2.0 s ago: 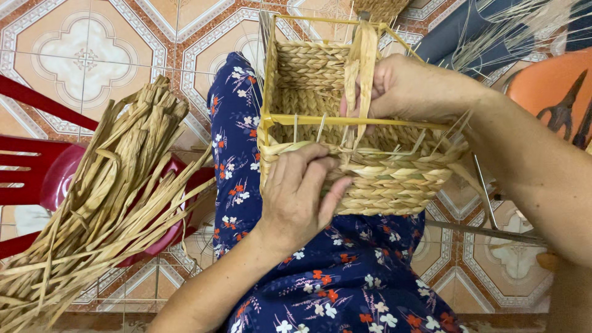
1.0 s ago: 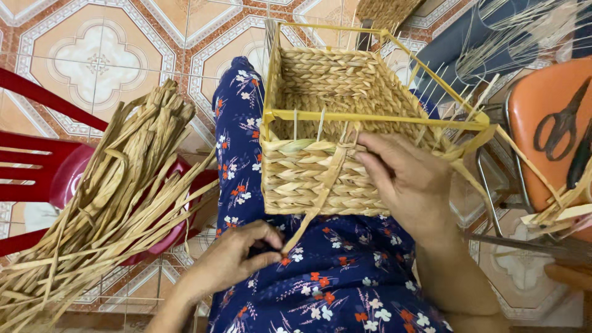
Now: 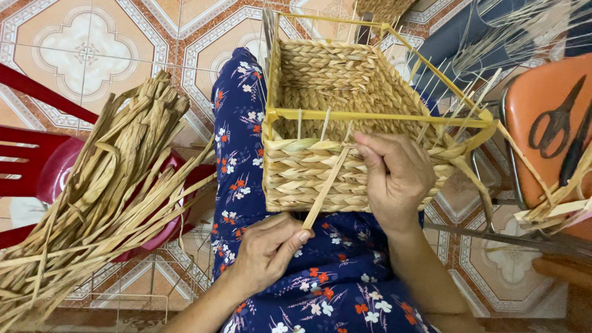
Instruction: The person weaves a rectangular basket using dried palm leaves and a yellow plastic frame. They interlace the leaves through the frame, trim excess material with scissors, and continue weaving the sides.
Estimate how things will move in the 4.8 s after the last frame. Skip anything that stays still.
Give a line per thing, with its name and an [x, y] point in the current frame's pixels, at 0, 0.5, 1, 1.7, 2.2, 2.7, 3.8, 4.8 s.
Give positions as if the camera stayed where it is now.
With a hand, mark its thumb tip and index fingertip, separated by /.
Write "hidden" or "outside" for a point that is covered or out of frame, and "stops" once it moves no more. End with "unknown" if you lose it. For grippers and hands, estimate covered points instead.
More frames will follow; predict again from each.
dried palm leaf strip: [319, 203] [333, 255] [474, 167] [443, 63] [451, 54] [415, 59] [392, 178] [376, 57]
left hand: [305, 234]/[305, 234] [323, 260]/[321, 243] [337, 152]/[345, 140] [346, 136]/[338, 135] [349, 138]/[336, 136] [348, 140]/[337, 139] [345, 141]/[337, 138] [345, 154]/[345, 144]
right hand: [360, 144]/[361, 138] [331, 197]/[328, 178] [456, 154]/[434, 131] outside [488, 36]/[482, 28] [429, 13]/outside [377, 144]/[385, 129] [423, 11]/[419, 10]

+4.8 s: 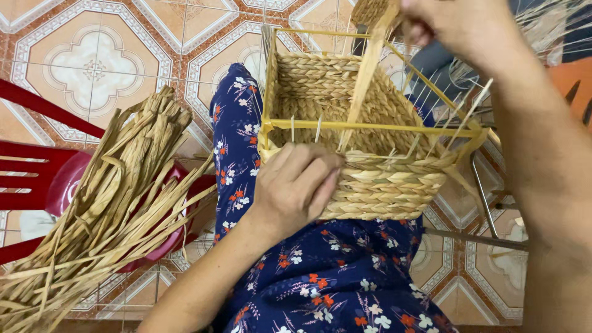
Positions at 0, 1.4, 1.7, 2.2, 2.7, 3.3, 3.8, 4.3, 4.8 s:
woven basket with yellow frame: [350, 133] [356, 134] [353, 135] [348, 141] [349, 141] [345, 145] [340, 143] stops
dried palm leaf strip: [368, 69] [362, 98] [365, 99] [366, 248] [358, 247] [459, 163] [383, 78] [362, 187] [352, 155]
left hand: [337, 169]/[336, 160] [347, 194]/[344, 175] [332, 187]/[340, 153] [329, 176]/[339, 153] [324, 180]/[340, 152] [345, 172]/[341, 162] [337, 159]/[331, 159] stops
right hand: [411, 24]/[408, 23] [400, 81]/[393, 62] [398, 199]/[406, 176] [431, 320]/[420, 320] [356, 212]/[349, 202] [413, 162]/[400, 148] [429, 9]/outside [363, 165]/[369, 153] [359, 143]/[364, 137]

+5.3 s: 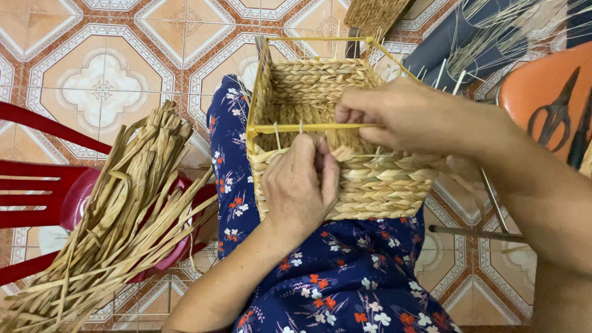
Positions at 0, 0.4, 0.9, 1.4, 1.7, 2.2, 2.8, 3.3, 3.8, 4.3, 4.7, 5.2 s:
woven basket with yellow frame: [339, 135] [341, 137] [341, 134] [341, 136] [344, 136] [336, 136] [341, 142] [347, 140] [350, 137] [356, 149] [355, 143] [355, 139]
dried palm leaf strip: [344, 148] [360, 85] [358, 92] [354, 98] [350, 104] [328, 110] [384, 248] [389, 227] [394, 259] [309, 58] [329, 141] [327, 159]
left hand: [332, 154]/[322, 153] [333, 153]/[327, 153] [338, 186]/[349, 158] [342, 181]/[351, 162] [338, 180]/[344, 156] [323, 180]/[332, 150] [324, 173]/[332, 156] [333, 168]/[341, 153] [320, 176]/[339, 153] [333, 169]/[337, 147] [342, 166]/[337, 155] [347, 159]/[330, 157]
right hand: [359, 141]/[342, 121] [378, 36]/[373, 26] [357, 98]/[343, 99] [354, 112]/[339, 110] [352, 129]/[339, 128] [438, 131]/[436, 106] outside [363, 207]/[358, 190] [348, 201]/[347, 179] [324, 108]/[315, 88] [345, 146]/[324, 139] [337, 136]/[327, 136]

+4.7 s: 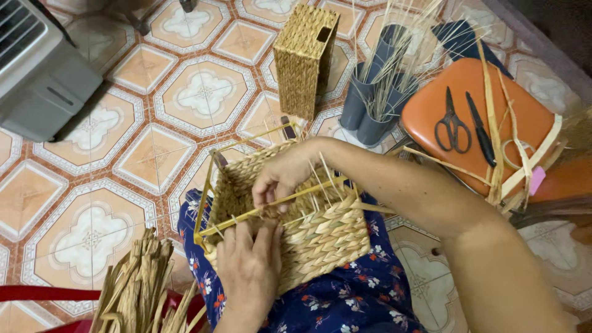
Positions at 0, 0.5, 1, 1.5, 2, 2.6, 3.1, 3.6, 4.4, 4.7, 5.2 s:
woven basket with yellow frame: [282, 208] [278, 206] [274, 201] [271, 199] [272, 197] [271, 196] [269, 199] [267, 201] [269, 204] [264, 208] [269, 206]
dried palm leaf strip: [268, 211] [273, 226] [276, 170] [270, 158] [272, 158] [268, 169] [263, 189] [288, 235] [359, 236] [352, 222] [292, 214]
left hand: [278, 230]/[271, 223] [279, 224]/[261, 229] [278, 234]/[272, 226] [278, 240]/[277, 220] [281, 237]/[279, 219] [282, 237]/[282, 218] [276, 229]/[271, 210] [273, 227]/[270, 211] [273, 236]/[279, 215] [275, 242]/[275, 222] [284, 237]/[278, 211]
right hand: [281, 211]/[264, 211] [273, 205]/[267, 207] [274, 160]/[265, 150] [261, 145]/[241, 134] [262, 143]/[264, 159] [263, 162]/[265, 175] [286, 137]/[279, 118] [317, 262]/[316, 260] [328, 231]/[318, 223] [307, 228]/[297, 214] [294, 148]/[277, 140]

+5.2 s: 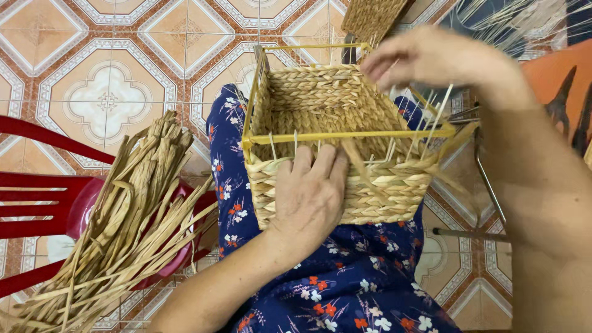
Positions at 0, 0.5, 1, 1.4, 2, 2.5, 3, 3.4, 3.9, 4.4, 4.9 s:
dried palm leaf strip: [356, 159] [336, 136] [359, 89] [357, 87] [364, 86] [365, 83] [357, 96] [348, 105] [345, 136] [348, 177] [441, 207]
left hand: [338, 180]/[342, 150] [333, 167]/[334, 147] [324, 186]/[334, 168] [327, 186]/[341, 161] [329, 187]/[340, 161] [331, 186]/[340, 159] [334, 185]/[341, 159] [335, 186]/[345, 163] [347, 181]/[346, 168] [327, 191]/[343, 165] [325, 185]/[346, 153]
right hand: [379, 84]/[361, 67] [345, 120]/[342, 120] [363, 82]/[356, 52] [367, 77]/[345, 58] [363, 71]/[376, 11] [369, 56]/[363, 23] [351, 86]/[339, 100] [334, 104]/[337, 113] [343, 139]/[333, 153] [396, 213]/[387, 183] [496, 217]/[493, 217]

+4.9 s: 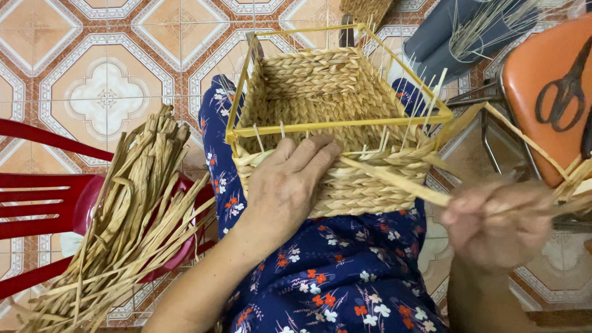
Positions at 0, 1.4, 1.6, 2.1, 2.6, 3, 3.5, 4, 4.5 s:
dried palm leaf strip: [435, 196] [347, 145] [345, 131] [360, 94] [364, 95] [356, 106] [352, 116] [359, 118] [358, 126]
left hand: [315, 177]/[335, 144] [322, 177]/[335, 140] [319, 173]/[328, 153] [330, 164]/[330, 150] [330, 188]/[346, 164] [340, 186]/[352, 156] [344, 190]/[356, 163] [347, 161]/[344, 141] [339, 153]/[336, 140]
right hand: [492, 204]/[488, 204] [355, 130]/[357, 139] [357, 119]/[363, 130] [356, 88]/[357, 69] [382, 73]/[374, 62] [358, 108]/[342, 105] [355, 125]/[339, 119] [414, 71]/[390, 30] [350, 176]/[353, 165]

